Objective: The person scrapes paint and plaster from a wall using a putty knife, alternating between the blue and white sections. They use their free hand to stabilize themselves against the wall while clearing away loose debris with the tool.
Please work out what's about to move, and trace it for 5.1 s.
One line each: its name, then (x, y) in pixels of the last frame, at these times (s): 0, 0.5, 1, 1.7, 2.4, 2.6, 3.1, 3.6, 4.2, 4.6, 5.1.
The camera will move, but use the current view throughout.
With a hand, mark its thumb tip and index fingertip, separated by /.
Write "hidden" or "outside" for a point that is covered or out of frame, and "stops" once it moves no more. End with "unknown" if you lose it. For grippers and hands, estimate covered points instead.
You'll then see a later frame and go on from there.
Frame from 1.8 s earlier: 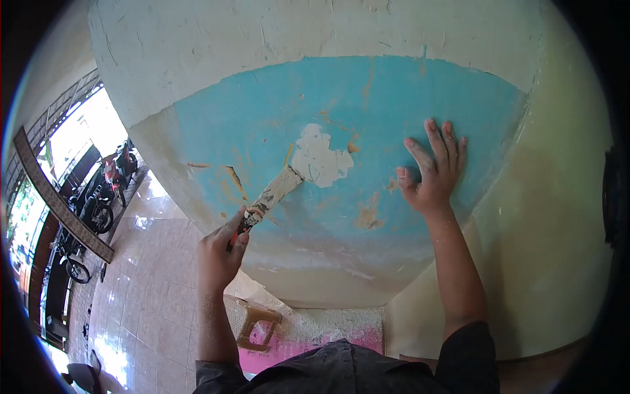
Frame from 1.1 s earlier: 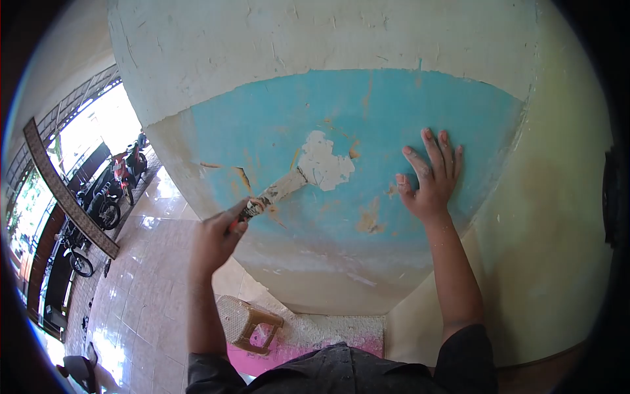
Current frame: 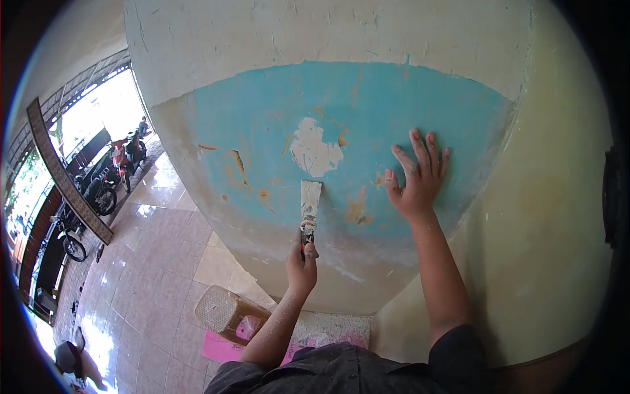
putty knife with black handle: (309, 215) (311, 208) (319, 206) (298, 203) (287, 184) (304, 215) (324, 236) (359, 213) (367, 199) (372, 195) (384, 183)
left hand: (308, 243)/(298, 227) (313, 238)/(303, 222) (325, 236)/(317, 220) (289, 232)/(285, 215) (283, 217)/(278, 199) (299, 241)/(297, 230) (312, 266)/(312, 255) (259, 205)/(251, 184) unknown

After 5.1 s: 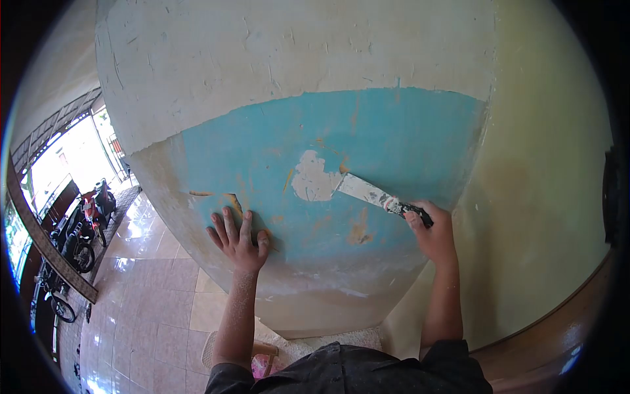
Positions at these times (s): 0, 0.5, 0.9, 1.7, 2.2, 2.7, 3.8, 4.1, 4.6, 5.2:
putty knife with black handle: (384, 200) (386, 180) (385, 171) (367, 220) (362, 218) (379, 202) (379, 174) (380, 164) (374, 136) (376, 137)
left hand: (262, 233)/(243, 210) (261, 232)/(244, 211) (260, 231)/(247, 210) (256, 225)/(246, 201) (255, 218)/(243, 191) (254, 218)/(243, 193) (254, 220)/(246, 195) unknown
right hand: (409, 214)/(410, 208) (416, 185)/(424, 171) (415, 171)/(425, 158) (382, 237)/(389, 236) (378, 240)/(382, 238) (408, 212)/(418, 204) (415, 186)/(415, 172) (418, 168)/(419, 153) (410, 124)/(415, 113) (410, 130)/(414, 118)

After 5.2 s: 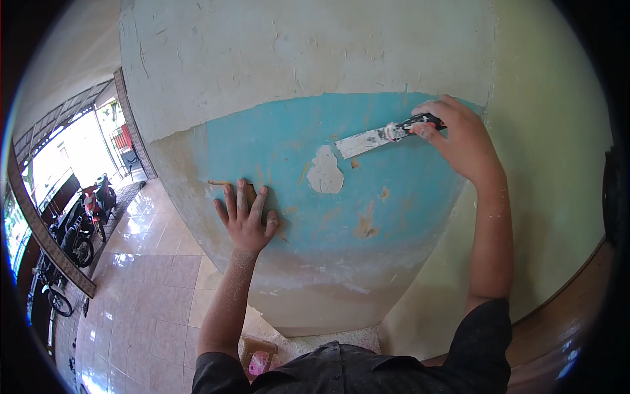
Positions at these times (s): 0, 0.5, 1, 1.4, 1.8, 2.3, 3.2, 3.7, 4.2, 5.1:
putty knife with black handle: (388, 134) (395, 171) (336, 253) (338, 224) (348, 205) (371, 225) (391, 256) (441, 210) (441, 229) (393, 251)
right hand: (417, 128)/(421, 118) (419, 182)/(422, 180) (337, 270)/(335, 269) (335, 251)/(333, 249) (348, 234)/(344, 236) (364, 252)/(358, 255) (392, 264)/(384, 265) (439, 228)/(435, 227) (435, 247)/(427, 250) (391, 266)/(382, 272)

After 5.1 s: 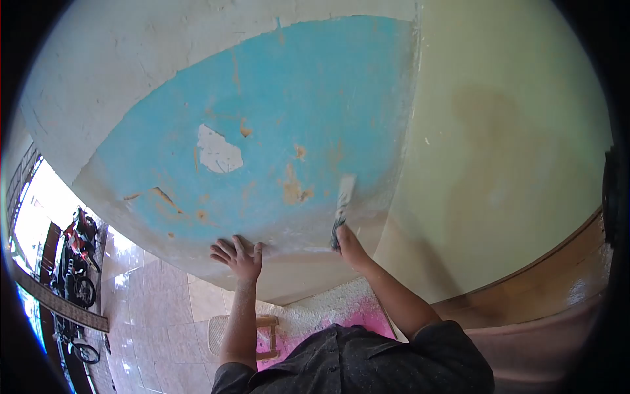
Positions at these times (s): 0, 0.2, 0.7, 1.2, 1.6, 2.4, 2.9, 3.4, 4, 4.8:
putty knife with black handle: (342, 210) (340, 244) (304, 254) (277, 243) (225, 241) (213, 219) (202, 208) (184, 199) (165, 190) (150, 180)
left hand: (259, 245)/(231, 235) (273, 258)/(247, 246) (303, 278)/(288, 264) (281, 260)/(288, 260) (229, 257)/(237, 254) (220, 243)/(224, 243) (201, 236)/(197, 228) (175, 226)/(169, 220) (147, 210)/(139, 209) (131, 199)/(123, 198)
right hand: (342, 227)/(335, 234) (339, 256)/(340, 257) (311, 268)/(315, 264) (287, 273)/(285, 256) (308, 218)/(305, 200) (271, 77)/(267, 40) (272, 81)/(268, 43) unknown

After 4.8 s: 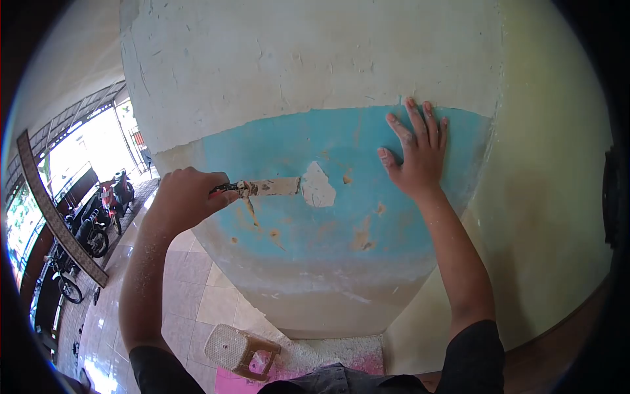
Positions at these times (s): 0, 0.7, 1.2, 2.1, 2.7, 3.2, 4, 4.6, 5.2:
putty knife with black handle: (253, 188) (264, 178) (270, 174) (267, 170) (277, 159) (278, 170) (294, 264) (302, 235) (304, 233)
left hand: (230, 197)/(219, 192) (238, 181)/(220, 176) (245, 174)/(228, 165) (240, 174)/(222, 168) (252, 163)/(229, 155) (254, 177)/(233, 171) (290, 278)/(291, 282) (299, 260)/(301, 256) (301, 256)/(304, 255)

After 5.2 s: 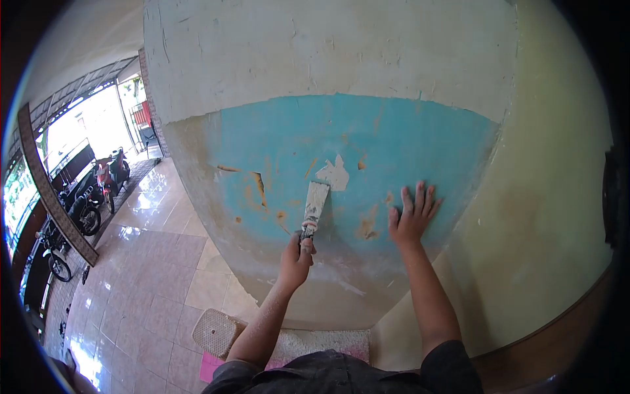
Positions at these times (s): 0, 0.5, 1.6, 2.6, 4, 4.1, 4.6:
putty knife with black handle: (311, 217) (322, 245) (335, 228) (341, 224) (343, 221) stops
left hand: (307, 240)/(309, 240) (321, 261)/(323, 267) (287, 224)/(281, 205) (287, 225)/(281, 205) (285, 206)/(274, 182) stops
right hand: (393, 209)/(404, 189) (331, 292)/(331, 275) (328, 258)/(329, 259) (337, 254)/(337, 256) (337, 249)/(338, 248) stops

